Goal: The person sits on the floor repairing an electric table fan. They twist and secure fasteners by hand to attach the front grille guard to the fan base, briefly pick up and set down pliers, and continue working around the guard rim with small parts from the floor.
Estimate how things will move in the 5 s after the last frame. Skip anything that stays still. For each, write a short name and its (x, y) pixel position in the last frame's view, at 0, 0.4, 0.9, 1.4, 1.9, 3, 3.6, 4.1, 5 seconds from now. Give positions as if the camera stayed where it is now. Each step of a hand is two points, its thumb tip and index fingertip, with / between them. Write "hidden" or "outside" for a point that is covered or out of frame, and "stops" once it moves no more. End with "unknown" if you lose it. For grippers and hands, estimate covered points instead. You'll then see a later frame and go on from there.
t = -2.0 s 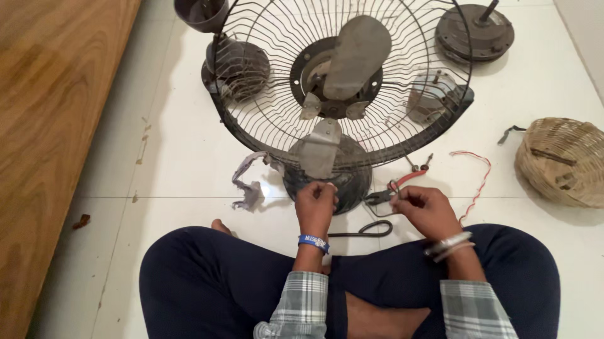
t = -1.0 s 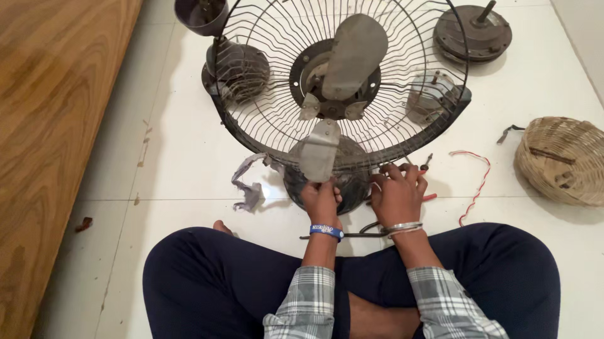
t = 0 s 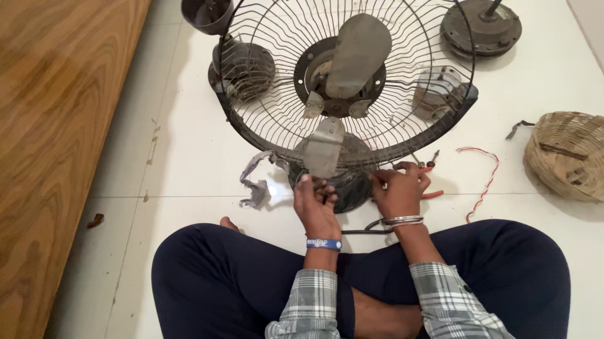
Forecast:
thin black wire: (343, 179) (343, 181) (310, 178) (339, 179) (332, 177) (311, 188) (306, 197) (303, 198) (303, 206)
left hand: (304, 181)/(313, 181) (315, 181)/(319, 183) (267, 185)/(274, 191) (300, 173)/(309, 175) (301, 165)/(287, 148) (269, 183)/(270, 176) (261, 187)/(261, 181) (259, 186)/(262, 177) (254, 187)/(260, 178)
right hand: (372, 179)/(374, 176) (370, 180)/(372, 178) (384, 180)/(378, 171) (362, 192)/(359, 184) (359, 189)/(359, 184) (366, 190)/(366, 189) (366, 183)/(358, 172) (362, 175)/(362, 170) (354, 176)/(360, 164)

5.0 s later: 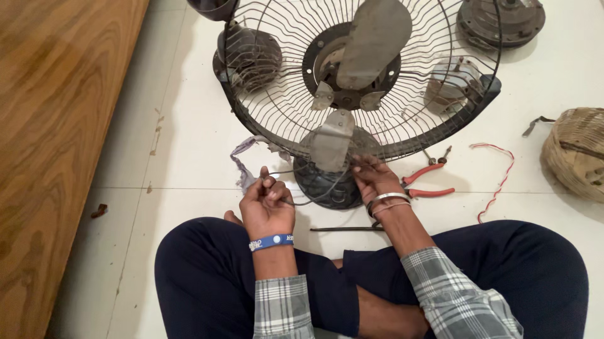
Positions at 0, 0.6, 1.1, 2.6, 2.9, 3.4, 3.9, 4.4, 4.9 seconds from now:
thin black wire: (308, 200) (309, 208) (315, 217) (342, 210) stops
table fan with black wire guard: (351, 84) (351, 84) (351, 84) (365, 80) (363, 81) (369, 83) (370, 80) stops
grey metal fan blade assembly: (348, 94) (348, 94) (348, 94) (348, 94) (357, 94) (363, 96) (366, 92) stops
left hand: (258, 179)/(264, 170) (270, 179)/(281, 178) (289, 176)/(294, 188) (271, 115)/(242, 96) (270, 116)/(240, 97) (278, 118)/(245, 86) (280, 117)/(244, 85) (279, 116)/(244, 82) (285, 116)/(236, 85)
right hand: (360, 169)/(366, 158) (378, 177)/(371, 155) (352, 189)/(354, 178) (372, 160)/(375, 151) (360, 152)/(363, 140) (351, 129)/(345, 129) (374, 133)/(375, 128) (400, 122)/(404, 114) (420, 142)/(428, 138)

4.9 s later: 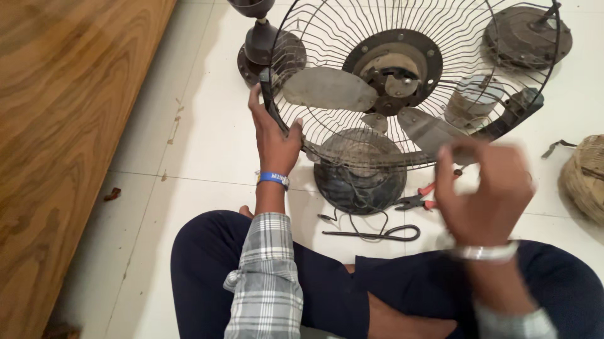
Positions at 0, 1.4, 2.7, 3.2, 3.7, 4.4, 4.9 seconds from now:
thin black wire: (361, 213) (336, 198) (337, 191) (336, 191) (335, 188) (334, 182) (332, 180)
left hand: (300, 118)/(256, 83) (325, 158)/(324, 162) (322, 156)/(324, 158) (330, 162)/(323, 158) (317, 159)/(320, 159) (321, 159)/(318, 137) (308, 155)/(310, 163)
right hand: (436, 155)/(445, 151) (340, 178)/(343, 182) (355, 183)/(355, 179) (350, 178)/(352, 173) (358, 178)/(353, 176) (350, 172)/(349, 169) (351, 185)/(346, 179)

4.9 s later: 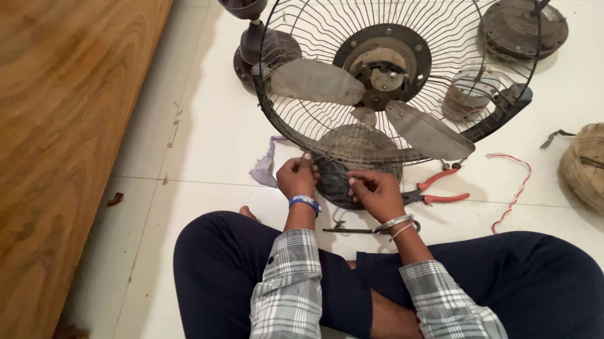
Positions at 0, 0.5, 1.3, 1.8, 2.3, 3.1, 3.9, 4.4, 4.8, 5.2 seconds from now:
thin black wire: (332, 177) (326, 168) (320, 162) (318, 161) (316, 164) (318, 164) (313, 159) (312, 160) (308, 158) (305, 157)
left hand: (308, 154)/(310, 161) (307, 163)/(292, 151) (319, 156)/(318, 152) (314, 151)/(314, 153) (300, 154)/(303, 154) (294, 151)/(299, 152) (327, 158)/(328, 145) (328, 159)/(328, 144) (320, 153)/(323, 151) (309, 151)/(313, 151)
right hand: (351, 182)/(347, 176) (354, 179)/(351, 171) (341, 177)/(337, 170) (344, 178)/(344, 170) (351, 191)/(351, 178) (358, 187)/(355, 178) (349, 188)/(343, 180) (350, 185)/(345, 178) (357, 182)/(354, 175) (357, 181)/(362, 183)

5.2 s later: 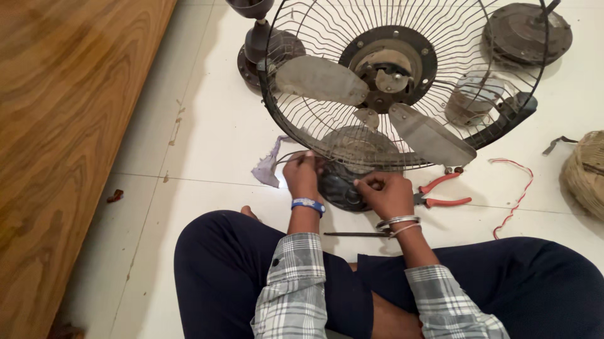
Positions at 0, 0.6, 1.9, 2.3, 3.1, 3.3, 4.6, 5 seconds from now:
left hand: (309, 152)/(314, 153) (275, 154)/(279, 152) (296, 155)/(303, 153) (287, 155)/(295, 154) (320, 160)/(323, 151) (323, 159)/(325, 151) (314, 150)/(314, 148) (326, 157)/(321, 156)
right hand: (357, 183)/(362, 185) (356, 180)/(351, 175) (348, 176)/(353, 172) (339, 172)/(344, 175) (333, 168)/(340, 171) (334, 166)/(340, 169) (335, 178)/(339, 163) (336, 181)/(340, 163)

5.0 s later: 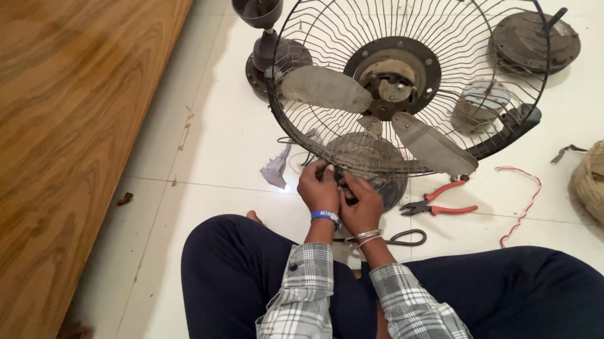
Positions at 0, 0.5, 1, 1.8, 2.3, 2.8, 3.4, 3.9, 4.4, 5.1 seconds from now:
thin black wire: (308, 158) (307, 159) (306, 156) (303, 158) (306, 156) (307, 154) (317, 164) (319, 173) (321, 175) (322, 177)
left hand: (331, 166)/(326, 164) (332, 169)/(327, 166) (326, 162)/(322, 163) (295, 174)/(277, 178) (327, 154)/(327, 160) (332, 160)/(327, 160) (326, 165)/(323, 166) (337, 174)/(335, 175) (340, 177)/(341, 177) (338, 180)/(335, 182)
right hand: (341, 190)/(345, 172) (336, 197)/(339, 173) (338, 191)/(335, 170) (348, 186)/(348, 173) (344, 188)/(346, 173) (341, 181)/(344, 172) (338, 175)/(342, 174) (341, 179)/(347, 178) (348, 180)/(346, 184) (348, 181)/(346, 188)

